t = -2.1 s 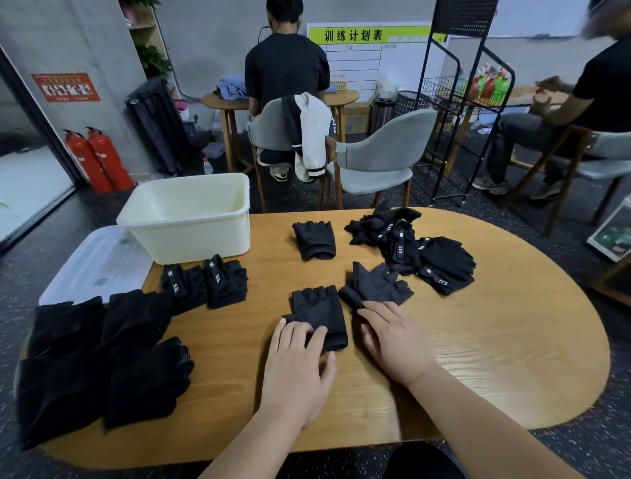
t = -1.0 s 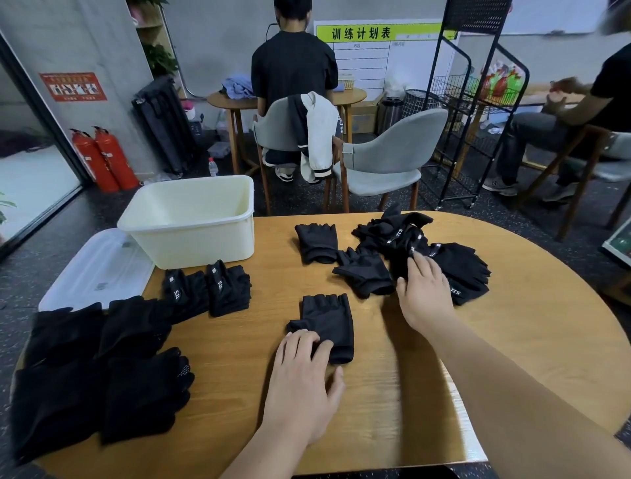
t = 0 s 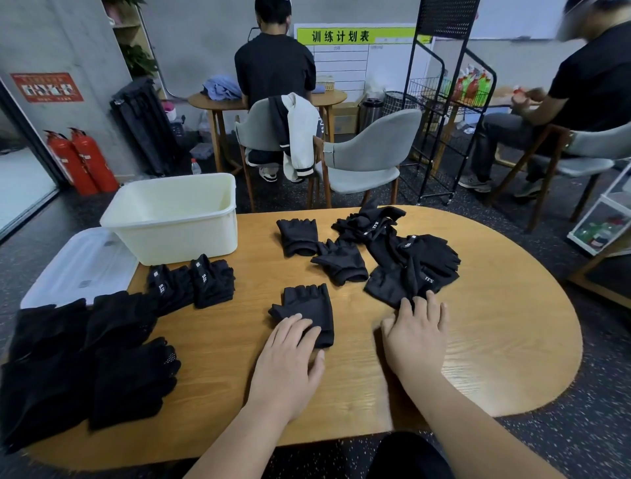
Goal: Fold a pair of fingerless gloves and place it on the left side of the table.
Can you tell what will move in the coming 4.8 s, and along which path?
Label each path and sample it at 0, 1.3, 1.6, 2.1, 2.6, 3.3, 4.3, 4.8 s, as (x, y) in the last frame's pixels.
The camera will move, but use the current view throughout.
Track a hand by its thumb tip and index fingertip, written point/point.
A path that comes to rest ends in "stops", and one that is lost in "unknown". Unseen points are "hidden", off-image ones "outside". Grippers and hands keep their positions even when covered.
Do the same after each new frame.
black fingerless glove: (307, 313) (282, 340) (284, 342) (289, 350) (289, 350) (273, 347) stops
black fingerless glove: (394, 284) (350, 333) (348, 334) (352, 340) (352, 348) (296, 341) (298, 345) (294, 339)
left hand: (320, 349)/(317, 326) (311, 382)/(303, 343) (313, 382)/(307, 341) (282, 375)/(284, 358) (285, 376)/(282, 359) (284, 375)/(282, 362) (279, 372)/(272, 356) (279, 369)/(282, 359)
right hand: (397, 317)/(407, 311) (333, 358)/(342, 325) (333, 353)/(341, 321) (371, 356)/(388, 349) (367, 357)/(378, 344) (308, 373)/(305, 345) (305, 384)/(300, 364) (291, 345)/(284, 322)

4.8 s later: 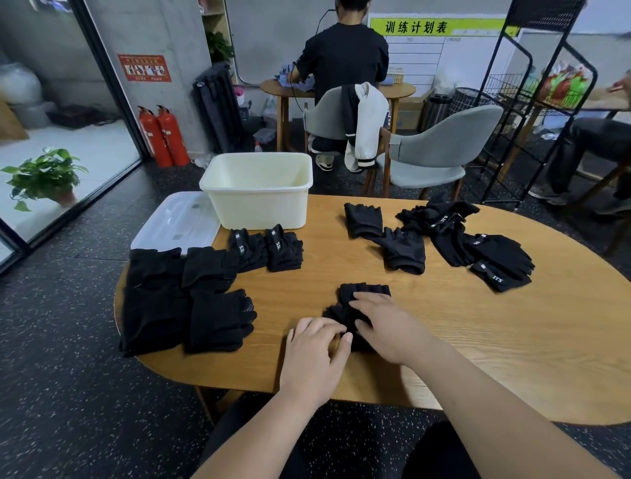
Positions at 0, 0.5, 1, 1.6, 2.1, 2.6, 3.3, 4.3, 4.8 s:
black fingerless glove: (343, 314) (344, 314) (366, 324) (371, 328) (370, 327) (369, 328) (375, 337) (367, 332) (352, 343)
black fingerless glove: (363, 309) (365, 311) (379, 322) (373, 326) (371, 325) (371, 326) (376, 336) (369, 329) (354, 341)
left hand: (348, 332)/(348, 327) (341, 335)/(338, 321) (351, 338)/(351, 311) (355, 346)/(361, 320) (367, 354)/(364, 319) (353, 347)/(357, 325) (365, 327)/(356, 308) (370, 366)/(366, 324) (350, 344)/(353, 321)
right hand: (357, 316)/(350, 295) (348, 314)/(345, 286) (357, 330)/(359, 299) (381, 353)/(372, 335) (389, 367)/(379, 344) (384, 361)/(388, 332) (392, 332)/(400, 327) (377, 331)/(375, 308) (357, 353)/(357, 330)

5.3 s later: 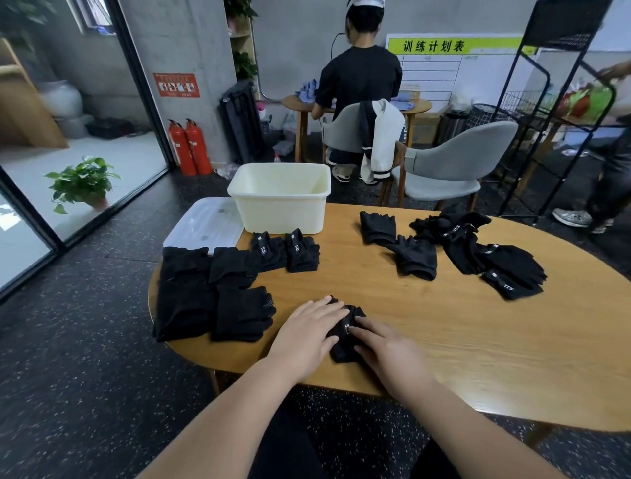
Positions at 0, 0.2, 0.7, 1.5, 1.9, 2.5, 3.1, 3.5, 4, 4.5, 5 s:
black fingerless glove: (347, 333) (324, 322) (290, 293) (278, 284) (285, 288) stops
black fingerless glove: (349, 331) (326, 320) (291, 291) (279, 282) (285, 286) stops
black fingerless glove: (513, 262) (513, 262) (513, 262) (513, 262) (513, 262) (513, 262) (513, 262) (513, 262) (505, 254) (492, 280) (463, 283)
black fingerless glove: (510, 283) (510, 283) (510, 283) (510, 283) (510, 283) (510, 283) (510, 283) (510, 283) (510, 283) (514, 299) (511, 296)
left hand: (339, 330)/(349, 303) (305, 309)/(310, 284) (273, 325)/(260, 289) (277, 311)/(263, 276) (312, 312)/(299, 275) (383, 312)/(374, 277) (416, 302)/(409, 272) (432, 307)/(424, 273) (433, 308)/(428, 275) (432, 310)/(427, 280) (428, 307)/(422, 279)
right hand: (357, 349)/(350, 329) (333, 333)/(327, 314) (294, 318)/(291, 286) (288, 306)/(287, 274) (331, 302)/(333, 272) (401, 298)/(407, 272) (423, 296)/(423, 280) (470, 272)/(482, 259) (482, 266)/(492, 250) (463, 298)/(473, 289) (458, 297)/(458, 290)

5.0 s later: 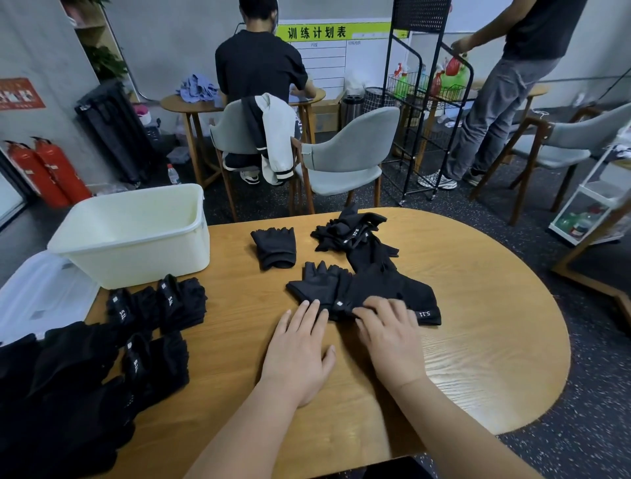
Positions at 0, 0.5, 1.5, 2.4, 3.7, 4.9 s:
black fingerless glove: (318, 287) (310, 310) (291, 338) (304, 354) (305, 340) (303, 360)
black fingerless glove: (370, 294) (362, 305) (304, 353) (312, 350) (310, 334) (303, 359)
left hand: (334, 340)/(325, 304) (321, 363)/(314, 333) (287, 411)/(284, 373) (295, 426)/(293, 390) (289, 414)/(290, 376) (293, 415)/(284, 365)
right hand: (364, 317)/(363, 309) (377, 349)/(370, 338) (331, 347)/(327, 333) (334, 397)/(324, 386) (286, 341)/(291, 308) (316, 416)/(308, 378)

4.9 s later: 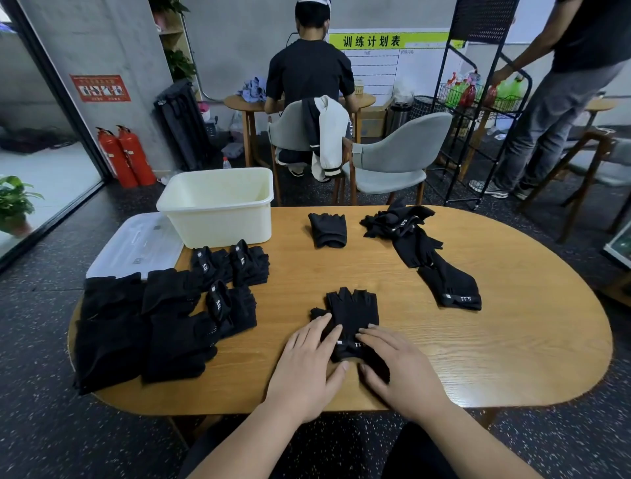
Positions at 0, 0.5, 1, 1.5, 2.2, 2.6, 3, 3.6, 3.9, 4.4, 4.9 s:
black fingerless glove: (351, 323) (349, 326) (349, 331) (350, 342) (357, 331) (351, 329) (347, 331) (322, 331) (289, 316) (275, 298) (269, 299)
black fingerless glove: (353, 320) (351, 324) (351, 329) (352, 340) (358, 329) (352, 327) (348, 330) (322, 329) (289, 314) (276, 296) (270, 297)
left hand: (347, 356)/(340, 318) (339, 358)/(342, 331) (335, 345)/(329, 325) (335, 344)/(331, 319) (358, 368)/(351, 324) (357, 368)/(351, 325) (352, 366)/(348, 328) (307, 354)/(308, 318) (254, 323)/(240, 288) (258, 333)/(247, 299) (255, 333)/(245, 301)
right hand: (363, 363)/(358, 333) (369, 350)/(364, 336) (368, 353)/(371, 334) (366, 343)/(370, 324) (369, 339)/(364, 310) (364, 335)/(361, 308) (361, 338)/(358, 311) (334, 349)/(324, 326) (298, 337)/(296, 305) (271, 324)/(278, 295) (263, 323)/(269, 294)

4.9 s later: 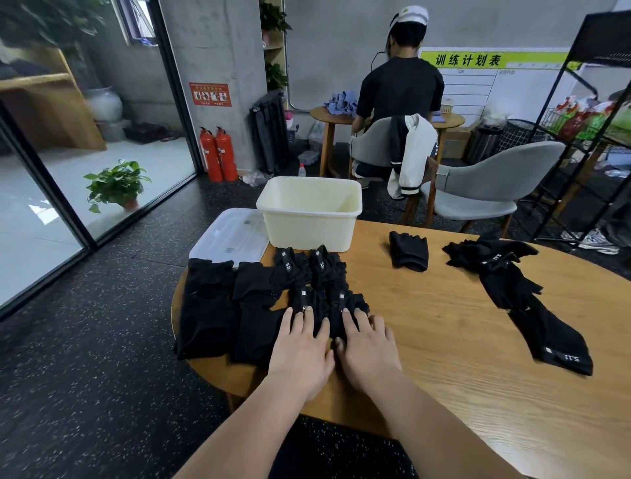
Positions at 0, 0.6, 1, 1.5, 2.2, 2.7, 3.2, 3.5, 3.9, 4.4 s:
black fingerless glove: (551, 339) (551, 339) (551, 339) (551, 339) (516, 338) (478, 328) (448, 321) (442, 321) (440, 320) (447, 318)
left hand: (333, 341)/(325, 307) (328, 337)/(323, 298) (375, 344)/(372, 305) (448, 375)/(448, 338) (443, 365)/(434, 339) (436, 362)/(427, 342) (433, 360)/(424, 334) (436, 362)/(427, 336) (443, 369)/(443, 338) (447, 370)/(448, 338)
right hand: (340, 334)/(348, 305) (346, 336)/(349, 299) (394, 342)/(398, 309) (474, 359)/(485, 330) (511, 374)/(516, 347) (495, 344)/(490, 332) (478, 355)/(490, 332) (470, 360)/(471, 342) (465, 362)/(462, 347) (488, 325)/(498, 307)

